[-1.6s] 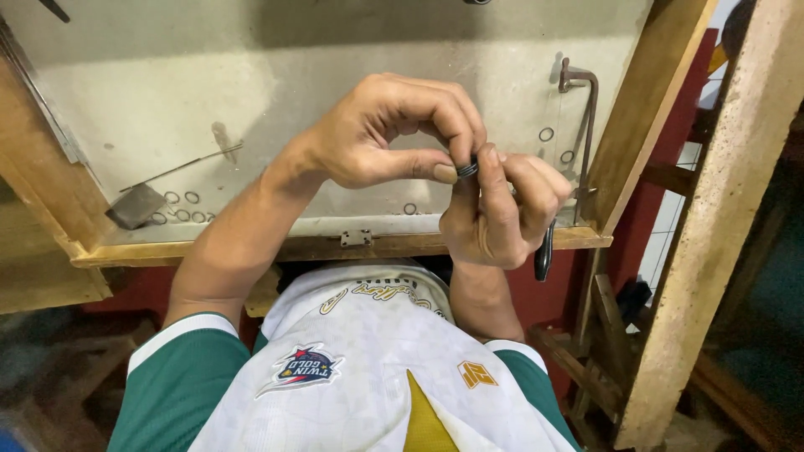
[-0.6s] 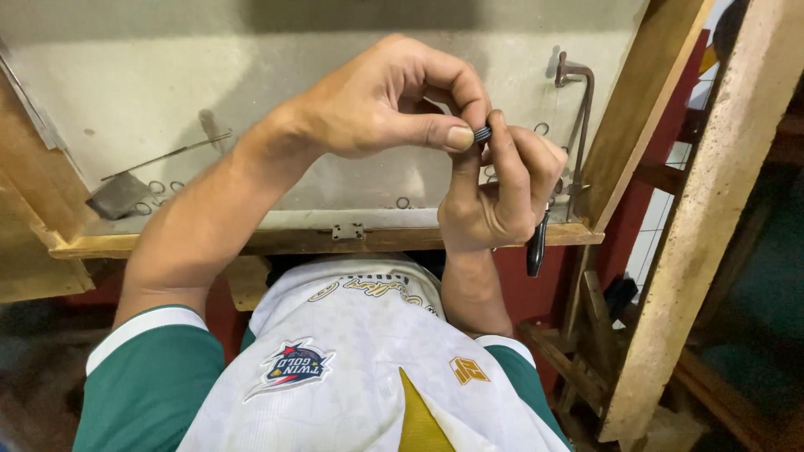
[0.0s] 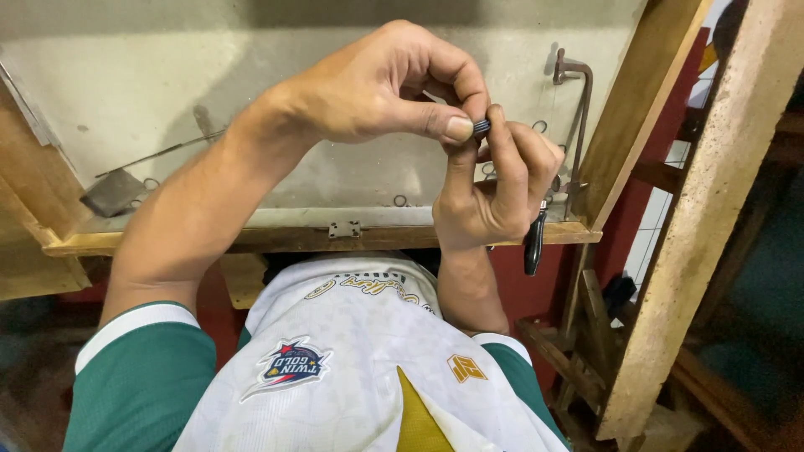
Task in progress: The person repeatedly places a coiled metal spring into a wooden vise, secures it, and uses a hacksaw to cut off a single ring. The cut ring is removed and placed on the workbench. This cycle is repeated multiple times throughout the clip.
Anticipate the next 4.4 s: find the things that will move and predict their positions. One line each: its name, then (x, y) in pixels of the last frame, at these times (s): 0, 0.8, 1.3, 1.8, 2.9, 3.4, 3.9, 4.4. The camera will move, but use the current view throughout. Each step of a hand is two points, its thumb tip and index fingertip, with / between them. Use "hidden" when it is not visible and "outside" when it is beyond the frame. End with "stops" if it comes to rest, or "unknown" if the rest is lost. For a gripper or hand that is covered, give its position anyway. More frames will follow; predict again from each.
small coil of dark metal rings: (480, 127) (442, 147) hidden hidden outside outside stops
left hand: (472, 139)/(473, 133) (424, 150)/(438, 145) (468, 182)/(467, 174) (365, 181)/(367, 184) outside outside outside outside
right hand: (465, 129)/(495, 118) (441, 141)/(462, 143) (555, 140)/(580, 120) outside outside outside outside outside

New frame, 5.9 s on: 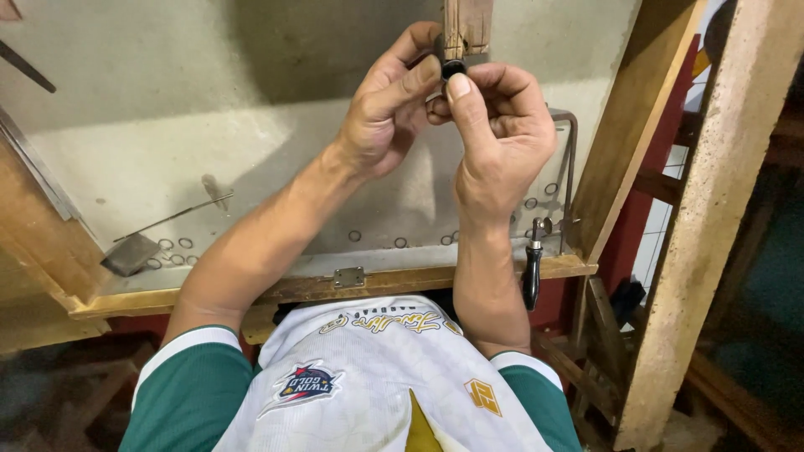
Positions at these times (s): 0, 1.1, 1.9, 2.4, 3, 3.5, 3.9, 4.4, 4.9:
jeweler's saw with black handle: (559, 198) (559, 198) (559, 198) (559, 198) (559, 198) (559, 198) (558, 203) (550, 134) (503, 113)
left hand: (435, 65)/(446, 47) (439, 64)/(435, 42) (441, 63)/(437, 46) (432, 56)/(440, 46) (440, 67)/(439, 36) (439, 66)/(439, 32) (434, 64)/(444, 23) stops
right hand: (457, 79)/(466, 77) (458, 69)/(466, 69) (456, 70)/(466, 70) (457, 71)/(465, 68) (456, 71)/(466, 69) (542, 202)/(554, 193) (522, 244)/(542, 242) (504, 203)/(526, 157) (463, 156)/(483, 120)

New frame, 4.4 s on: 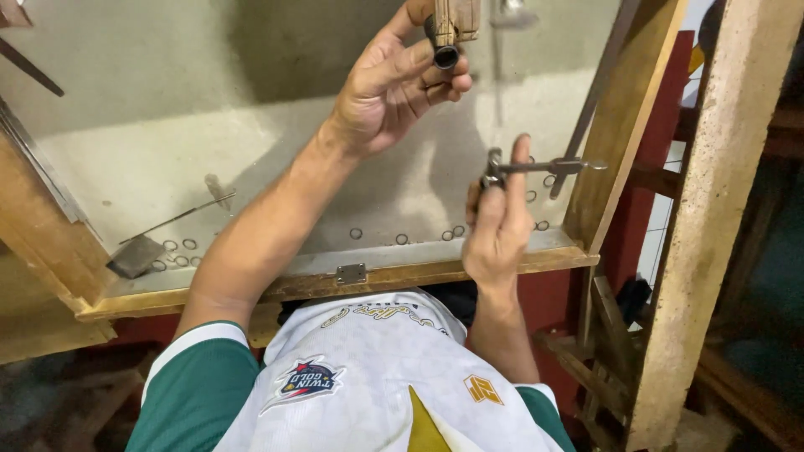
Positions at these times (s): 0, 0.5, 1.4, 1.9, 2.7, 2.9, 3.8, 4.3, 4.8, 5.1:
jeweler's saw with black handle: (540, 119) (493, 99) (499, 86) (505, 77) (500, 89) (502, 90) (463, 114) (465, 111) (462, 117) (461, 116)
left hand: (430, 58)/(439, 16) (431, 59)/(438, 15) (438, 62)/(434, 18) (431, 58)/(441, 12) (435, 62)/(435, 12) (434, 61)/(431, 17) (428, 53)/(437, 19) (428, 56)/(433, 6) (425, 51)/(441, 14) (409, 41)/(448, 12)
right hand: (500, 192)/(520, 147) (458, 147)/(476, 110) (478, 133)/(487, 95) (481, 128)/(488, 89) (471, 135)/(482, 99) (460, 144)/(475, 103) (439, 164)/(457, 134) (439, 164)/(457, 134) (439, 172)/(455, 141) (438, 171)/(452, 140)

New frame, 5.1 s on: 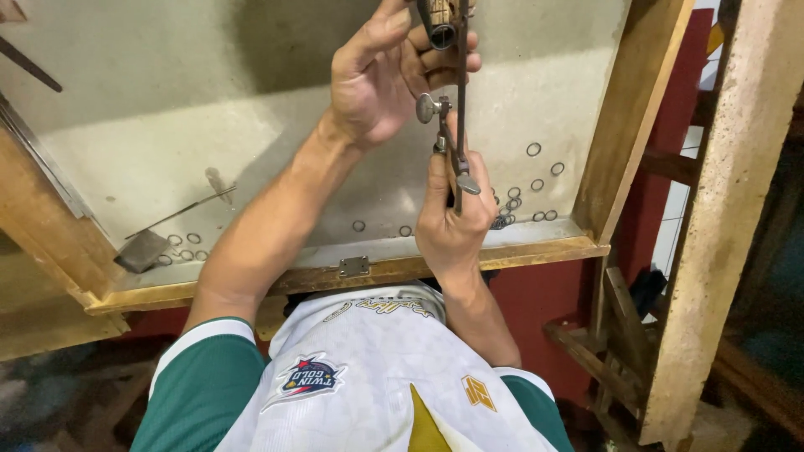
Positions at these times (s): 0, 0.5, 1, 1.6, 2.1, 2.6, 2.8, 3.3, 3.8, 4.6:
jeweler's saw with black handle: (456, 98) (451, 100) (457, 95) (457, 96) (460, 123) (458, 126) (459, 68) (460, 78) (456, 116) (458, 106)
left hand: (406, 23)/outside (413, 28)/(454, 30) (423, 30)/outside (423, 36)/outside (424, 35)/outside (424, 31)/outside (425, 31)/outside stops
right hand: (439, 160)/(453, 127) (437, 160)/(456, 128) (439, 159)/(451, 128) (438, 160)/(448, 125) (439, 179)/(453, 144) (438, 178)/(450, 144) (435, 143)/(448, 103) (434, 154)/(443, 124) (439, 172)/(448, 141) (439, 169)/(450, 133)

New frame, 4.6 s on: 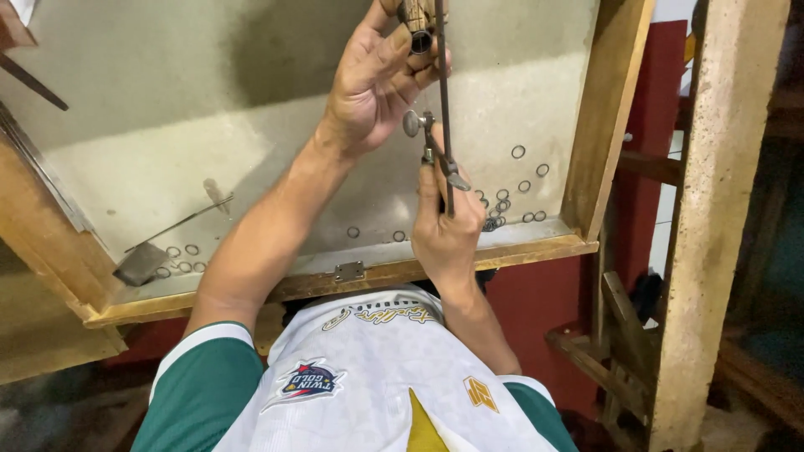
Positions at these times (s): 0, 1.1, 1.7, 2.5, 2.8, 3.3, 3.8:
jeweler's saw with black handle: (441, 108) (436, 121) (442, 143) (438, 152) (442, 155) (434, 160) (431, 157)
small coil of dark metal rings: (421, 41) (423, 47) (413, 147) (403, 149) (397, 160) (404, 170) (402, 166)
left hand: (408, 38)/outside (409, 57)/(410, 7) (397, 148)/(418, 125) (395, 152)/(398, 145) (386, 163)/(392, 161) (394, 161)/(399, 167) (397, 168)/(395, 165)
right hand: (427, 168)/(435, 134) (424, 181)/(435, 151) (427, 204)/(432, 169) (419, 212)/(421, 177) (421, 218)/(422, 182) (424, 219)/(421, 186) (429, 221)/(423, 187)

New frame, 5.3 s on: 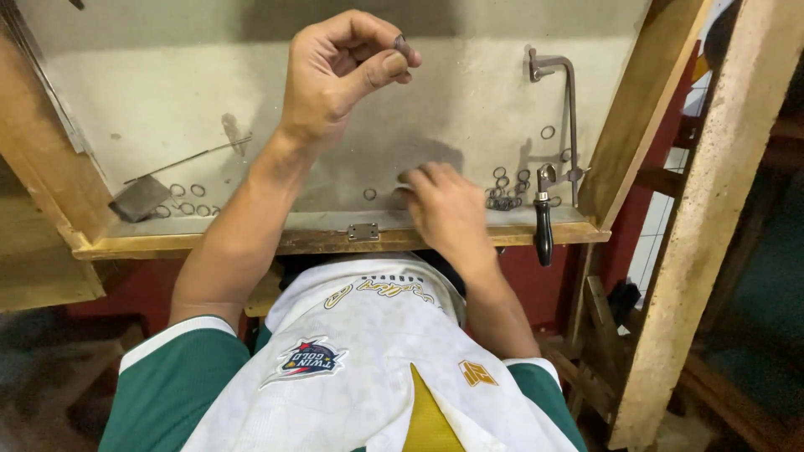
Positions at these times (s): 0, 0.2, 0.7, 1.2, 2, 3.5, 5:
small coil of dark metal rings: (401, 45) (402, 46) (409, 58) (447, 90) (437, 83) (472, 135) (473, 142)
single dark metal ring: (369, 193) (379, 183) (409, 149) (454, 97) (471, 96) hidden hidden
left hand: (404, 62)/(401, 51) (404, 66)/(401, 57) (414, 76)/(407, 62) (441, 107)/(441, 95) (426, 86)/(438, 71) (463, 147)/(469, 128) (466, 151)/(468, 141)
right hand: (402, 194)/(407, 182) (384, 195)/(373, 190) (383, 194)/(373, 192) (454, 106)/(472, 99) (483, 100)/(489, 91) (462, 132)/(487, 115) (477, 149)/(483, 131)

